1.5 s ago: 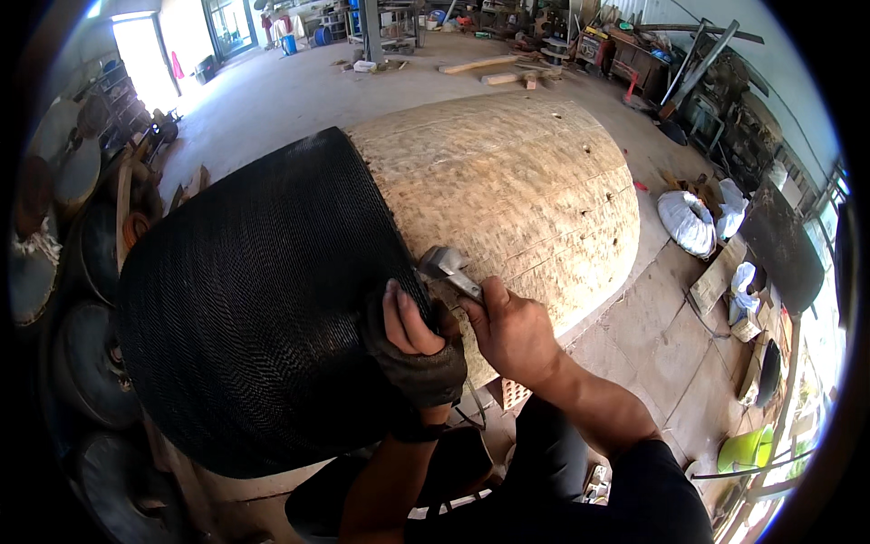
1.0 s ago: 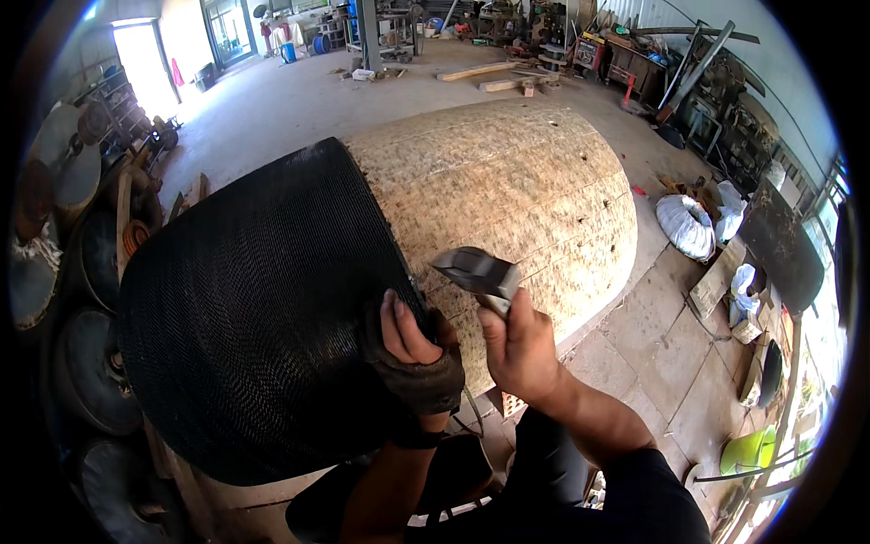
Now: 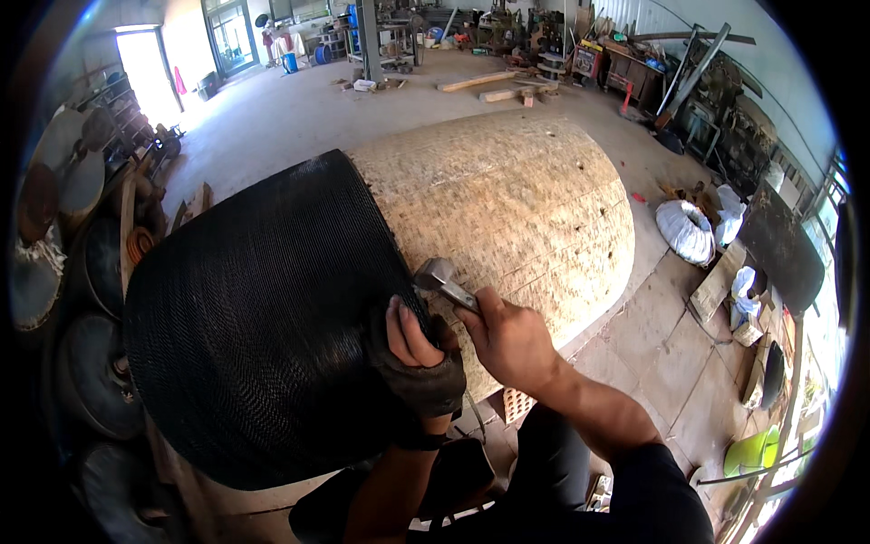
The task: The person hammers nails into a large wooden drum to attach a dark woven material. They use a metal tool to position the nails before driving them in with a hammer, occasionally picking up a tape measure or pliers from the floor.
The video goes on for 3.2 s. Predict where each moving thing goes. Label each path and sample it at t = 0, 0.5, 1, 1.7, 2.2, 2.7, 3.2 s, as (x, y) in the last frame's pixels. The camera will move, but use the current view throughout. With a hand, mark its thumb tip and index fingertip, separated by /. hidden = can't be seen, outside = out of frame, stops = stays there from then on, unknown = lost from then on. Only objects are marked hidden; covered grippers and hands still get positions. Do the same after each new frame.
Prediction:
metal claw hammer: (450, 287) (452, 287) (484, 376) (473, 375) (472, 384) (473, 387) (487, 366)
left hand: (438, 319)/(404, 306) (439, 317)/(401, 304) (444, 419)/(419, 395) (460, 488)/(458, 471) (451, 484)/(450, 468) (450, 485)/(450, 468) (431, 489)/(426, 476)
right hand: (464, 314)/(484, 309) (465, 316)/(485, 309) (472, 389)/(483, 377) (466, 407)/(464, 397) (469, 402)/(471, 386) (467, 405)/(473, 396) (473, 401)/(477, 396)

